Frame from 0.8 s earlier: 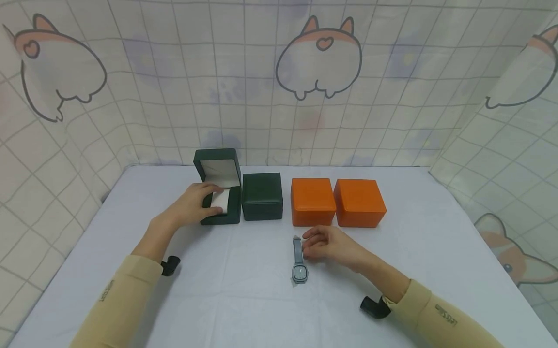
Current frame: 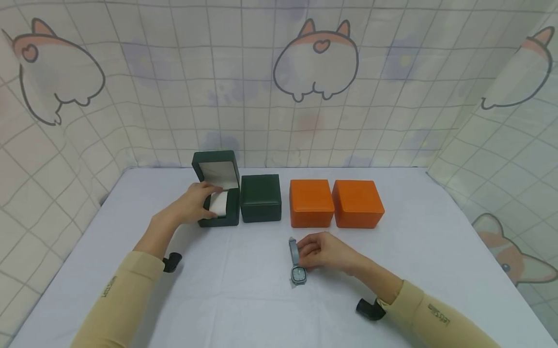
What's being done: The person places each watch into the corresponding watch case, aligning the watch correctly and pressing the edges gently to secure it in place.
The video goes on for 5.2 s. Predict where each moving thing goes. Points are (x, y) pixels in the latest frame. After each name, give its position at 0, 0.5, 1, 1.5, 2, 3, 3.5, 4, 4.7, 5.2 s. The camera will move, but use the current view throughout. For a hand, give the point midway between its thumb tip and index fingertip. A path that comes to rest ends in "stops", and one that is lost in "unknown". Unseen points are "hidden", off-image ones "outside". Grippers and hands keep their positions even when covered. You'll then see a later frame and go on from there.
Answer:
wristwatch with gray-blue strap: (297, 266) (297, 266) (297, 265) (295, 265) (295, 265) (294, 264) (295, 256) (295, 242) (291, 232) (288, 229)
white watch cushion: (219, 203) (219, 203) (219, 202) (217, 199) (218, 197) (219, 196) (224, 202) (233, 209) (254, 222) (266, 225)
left hand: (222, 201) (222, 201) (222, 200) (221, 196) (220, 195) (219, 194) (224, 200) (232, 206) (254, 218) (265, 221)
right hand: (296, 252) (294, 256) (293, 254) (292, 254) (292, 256) (292, 256) (293, 246) (293, 235) (289, 225) (286, 221)

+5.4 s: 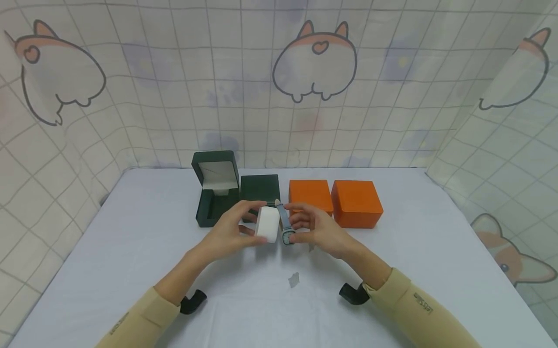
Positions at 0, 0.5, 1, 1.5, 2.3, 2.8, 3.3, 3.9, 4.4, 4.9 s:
wristwatch with gray-blue strap: (287, 227) (286, 228) (284, 228) (284, 228) (284, 227) (284, 227) (285, 227) (283, 225) (280, 219) (279, 214)
white watch cushion: (268, 224) (269, 225) (270, 224) (271, 224) (272, 223) (271, 223) (271, 224) (273, 220) (271, 217) (269, 213)
left hand: (267, 220) (269, 221) (269, 220) (270, 220) (270, 220) (271, 220) (271, 220) (272, 217) (269, 213) (267, 208)

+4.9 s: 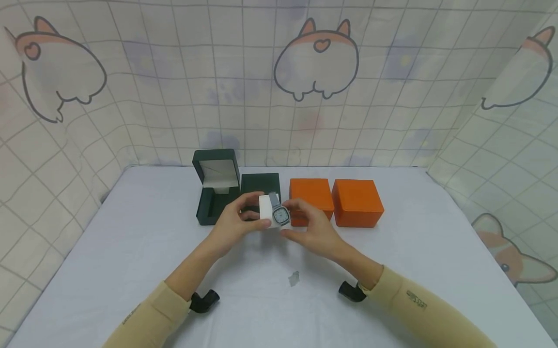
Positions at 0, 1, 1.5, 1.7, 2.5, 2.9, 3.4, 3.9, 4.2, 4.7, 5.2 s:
wristwatch with gray-blue strap: (280, 213) (283, 210) (279, 214) (281, 217) (287, 226) (285, 226) (286, 226) (284, 227) (284, 223) stops
white watch cushion: (269, 212) (272, 211) (270, 212) (272, 214) (277, 222) (278, 221) stops
left hand: (267, 207) (268, 207) (267, 207) (268, 209) (275, 218) stops

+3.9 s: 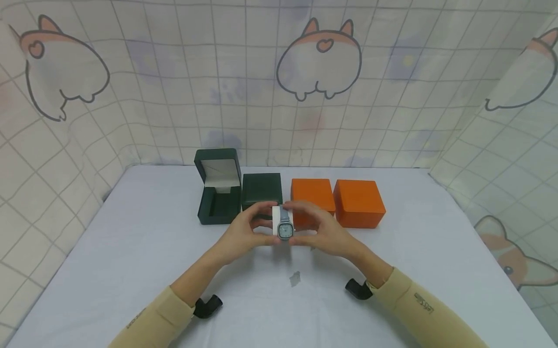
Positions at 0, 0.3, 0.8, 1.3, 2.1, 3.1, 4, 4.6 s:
wristwatch with gray-blue strap: (285, 227) (286, 224) (285, 222) (285, 221) (285, 219) (282, 218) (274, 217) (258, 213)
white watch cushion: (281, 222) (281, 221) (281, 218) (282, 219) (282, 218) (280, 219) (273, 217) (258, 213)
left hand: (278, 221) (279, 218) (278, 217) (278, 217) (279, 218) (277, 219) (270, 216) (256, 212)

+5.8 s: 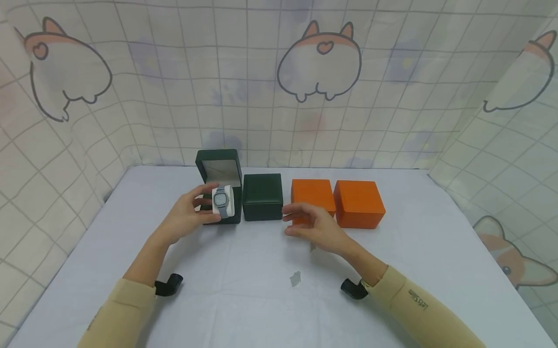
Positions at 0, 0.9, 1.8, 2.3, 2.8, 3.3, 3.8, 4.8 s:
left hand: (222, 200) (219, 196) (218, 197) (198, 175) (202, 155) (211, 150) (214, 154) (215, 160)
right hand: (284, 220) (280, 220) (274, 214) (266, 198) (256, 181) (246, 164) (235, 153) (226, 158)

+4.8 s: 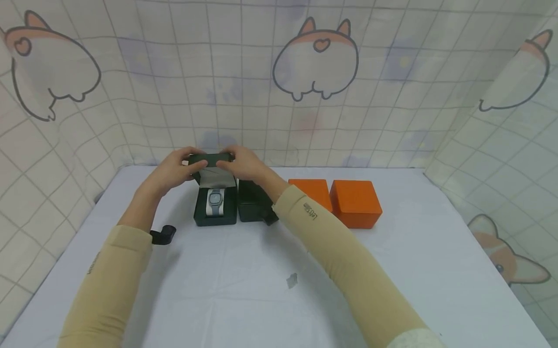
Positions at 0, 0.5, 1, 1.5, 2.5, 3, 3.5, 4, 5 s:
left hand: (210, 160) (209, 164) (210, 167) (209, 170) (208, 175) (208, 178) (207, 181) (207, 183) (203, 191)
right hand: (221, 158) (219, 165) (219, 168) (219, 170) (219, 175) (219, 178) (217, 181) (217, 183) (213, 189)

